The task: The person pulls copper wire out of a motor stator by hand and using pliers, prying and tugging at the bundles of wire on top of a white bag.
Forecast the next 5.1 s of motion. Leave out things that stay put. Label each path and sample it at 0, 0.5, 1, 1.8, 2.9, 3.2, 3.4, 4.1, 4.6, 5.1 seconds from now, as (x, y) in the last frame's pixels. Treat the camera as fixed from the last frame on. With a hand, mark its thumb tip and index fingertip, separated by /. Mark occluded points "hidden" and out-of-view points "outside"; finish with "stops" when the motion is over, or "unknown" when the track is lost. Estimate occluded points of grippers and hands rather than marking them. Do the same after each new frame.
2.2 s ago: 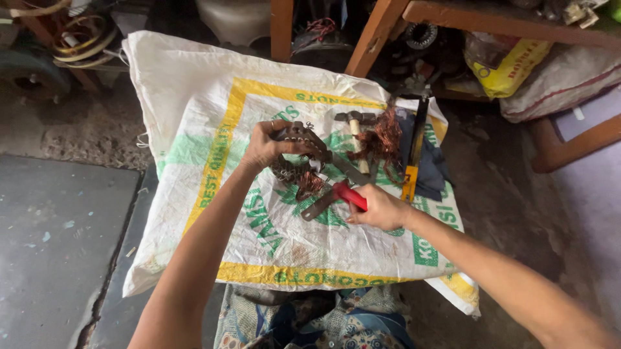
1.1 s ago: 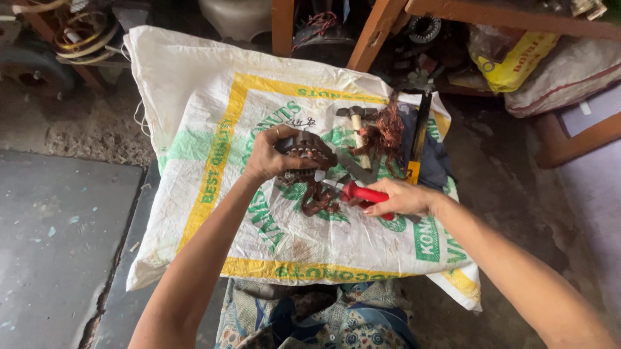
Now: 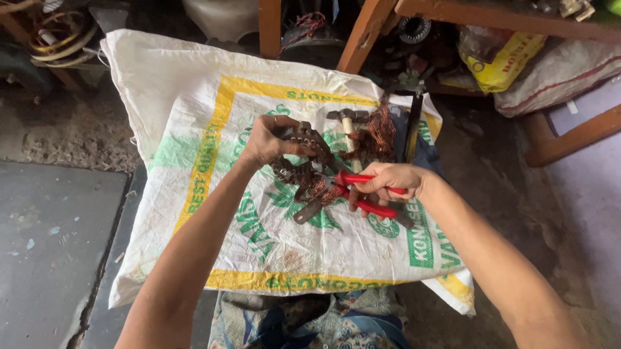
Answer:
motor stator with copper windings: (302, 155) (317, 162) (321, 158) (299, 146) (306, 160) stops
red-handled pliers: (353, 188) (353, 204) (360, 198) (340, 190) (357, 200) (357, 197) (359, 198) (361, 200) (351, 200) (344, 202)
left hand: (306, 155)/(302, 132) (327, 178)/(313, 150) (344, 176)/(319, 136) (310, 142)/(290, 114) (330, 161)/(299, 132) (330, 160)/(299, 132) (331, 161)/(300, 132) (330, 156)/(300, 131) (334, 166)/(298, 123) (329, 163)/(302, 134)
right hand: (360, 188)/(353, 202) (352, 203)/(349, 218) (361, 211)/(363, 212) (360, 204)/(354, 181) (376, 223)/(356, 215) (373, 213)/(358, 204) (377, 218)/(359, 214) (369, 222)/(359, 212) (360, 210)/(344, 208) (352, 196)/(336, 202)

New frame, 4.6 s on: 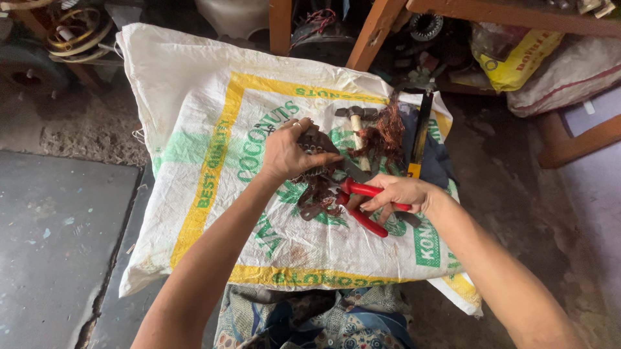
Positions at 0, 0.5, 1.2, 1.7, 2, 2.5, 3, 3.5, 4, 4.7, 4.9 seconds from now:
motor stator with copper windings: (314, 152) (311, 153) (314, 147) (315, 142) (309, 141) (309, 147) (310, 153) (309, 156) (311, 153) (319, 148) (315, 144)
red-handled pliers: (355, 197) (348, 198) (347, 196) (344, 189) (338, 184) (346, 192) (352, 197) (345, 197) (346, 199) (355, 189) (352, 188)
left hand: (339, 163)/(304, 119) (333, 159)/(307, 130) (338, 147)/(315, 128) (333, 133)/(312, 122) (325, 126)/(310, 123) (329, 143)/(301, 130) (330, 152)/(299, 129) (332, 155)/(302, 138) (335, 155)/(309, 129) (334, 136)/(300, 117) (328, 133)/(306, 125)
right hand: (364, 207)/(348, 204) (356, 193)/(341, 199) (348, 227)/(351, 211) (353, 216)/(357, 211) (358, 212)/(352, 206) (359, 215)/(351, 207) (359, 209)/(346, 209) (348, 196)/(338, 204) (347, 206)/(340, 207) (357, 219)/(359, 208) (358, 216)/(358, 206)

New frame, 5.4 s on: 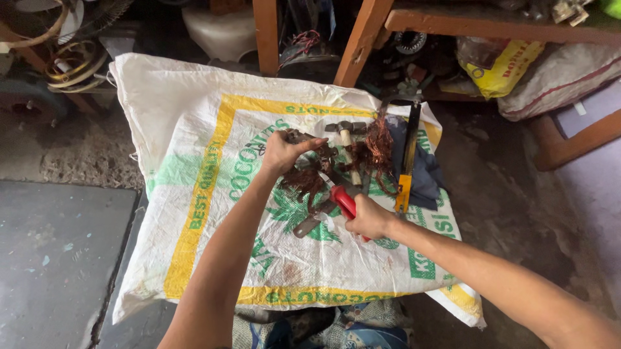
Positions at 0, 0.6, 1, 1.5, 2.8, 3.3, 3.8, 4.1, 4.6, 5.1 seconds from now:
motor stator with copper windings: (304, 157) (306, 153) (310, 168) (310, 169) (311, 161) (301, 160) (291, 159) (291, 155) (293, 165) (296, 168)
red-handled pliers: (342, 199) (345, 195) (364, 209) (356, 188) (349, 187) (342, 187) (333, 183) (336, 184) (355, 185) (343, 197)
left hand: (316, 142)/(310, 139) (325, 141)/(304, 144) (330, 174)/(299, 146) (334, 172)/(300, 146) (331, 170)/(301, 148) (315, 166)/(302, 145) (297, 154)/(289, 138) (298, 150)/(289, 139) (303, 149)/(271, 145) (301, 146)/(261, 142)
right hand: (348, 229)/(350, 221) (353, 218)/(353, 206) (383, 231)/(376, 226) (386, 203)/(380, 179) (372, 201)/(368, 187) (369, 197)/(365, 190) (347, 191)/(352, 186) (346, 201)/(351, 190) (367, 210)/(372, 192) (351, 225)/(358, 215)

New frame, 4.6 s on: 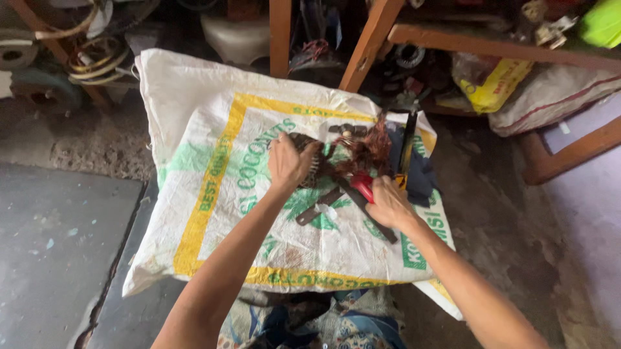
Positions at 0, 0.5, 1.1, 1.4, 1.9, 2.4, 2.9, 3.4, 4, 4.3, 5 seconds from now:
motor stator with copper windings: (306, 160) (308, 163) (313, 171) stops
red-handled pliers: (362, 184) (351, 194) (354, 183) (351, 188) (360, 186) (356, 192) (352, 184) (353, 183) (350, 191) (355, 191) (352, 187)
left hand: (316, 146)/(286, 140) (315, 143)/(277, 137) (303, 162)/(290, 163) (302, 164)/(291, 164) (298, 164)/(293, 158) (297, 166)/(288, 165) (296, 165)/(291, 164) (300, 163)/(294, 165) (303, 164)/(294, 159) (303, 166)/(295, 160) (298, 167)/(290, 159)
right hand: (372, 208)/(378, 191) (357, 221)/(364, 211) (370, 211)/(372, 197) (364, 211)/(364, 195) (376, 212)/(370, 205) (370, 220)/(370, 206) (364, 207)/(363, 195) (365, 200)/(366, 189) (364, 215)/(362, 210) (367, 213)/(369, 212) (370, 217)/(365, 201)

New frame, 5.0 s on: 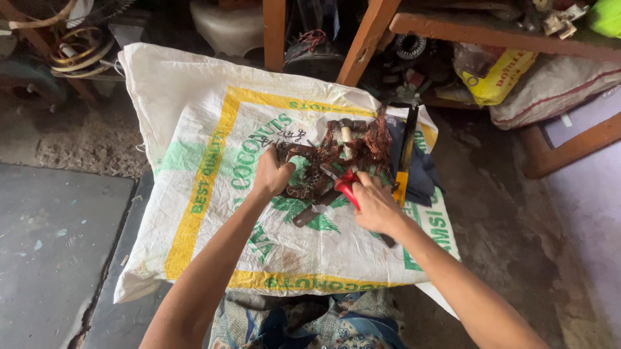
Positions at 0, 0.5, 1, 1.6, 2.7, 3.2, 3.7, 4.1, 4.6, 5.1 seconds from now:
motor stator with copper windings: (303, 172) (300, 171) (296, 173) (306, 163) stops
red-handled pliers: (345, 184) (339, 183) (330, 188) (349, 190) (332, 212) stops
loose tangle of copper wire: (376, 139) (376, 139) (376, 139) (376, 139) (373, 138) (376, 144) (375, 137) (373, 149) (387, 131) (387, 131)
left hand: (291, 164)/(282, 156) (287, 167)/(278, 163) (284, 167)/(276, 163) (299, 159)/(292, 148) (308, 144)/(293, 142) (308, 146)/(292, 145) stops
right hand: (364, 215)/(359, 199) (349, 207)/(346, 194) (344, 212)/(339, 206) (350, 218)/(347, 211) (363, 153)/(375, 146) (387, 125)/(387, 125) (356, 149)/(373, 154) (376, 141)/(383, 143) (398, 119)/(396, 118) (370, 155)/(361, 132)

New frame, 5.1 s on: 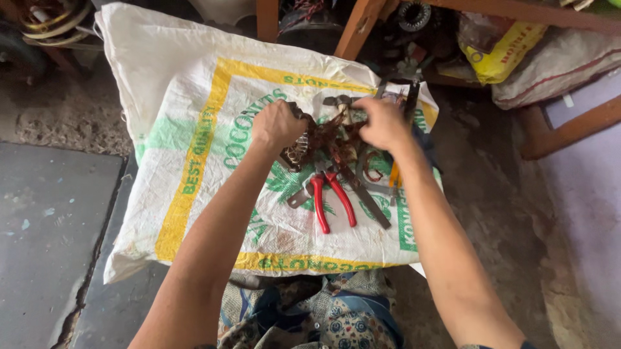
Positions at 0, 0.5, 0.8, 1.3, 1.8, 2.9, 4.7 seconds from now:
loose tangle of copper wire: (386, 109) (395, 90) (407, 73) (417, 71) (394, 120) (397, 136) hidden
left hand: (299, 123)/(284, 126) (299, 121)/(284, 124) (299, 120)/(282, 119) (293, 120)/(280, 124) (298, 121)/(271, 112) (301, 125)/(279, 123) (298, 122)/(281, 120)
right hand: (368, 133)/(359, 109) (395, 90)/(395, 73) (426, 74)/(423, 60) (456, 69)/(442, 57) (409, 100)/(431, 83) (402, 133)/(422, 126) (493, 190)/(510, 174)

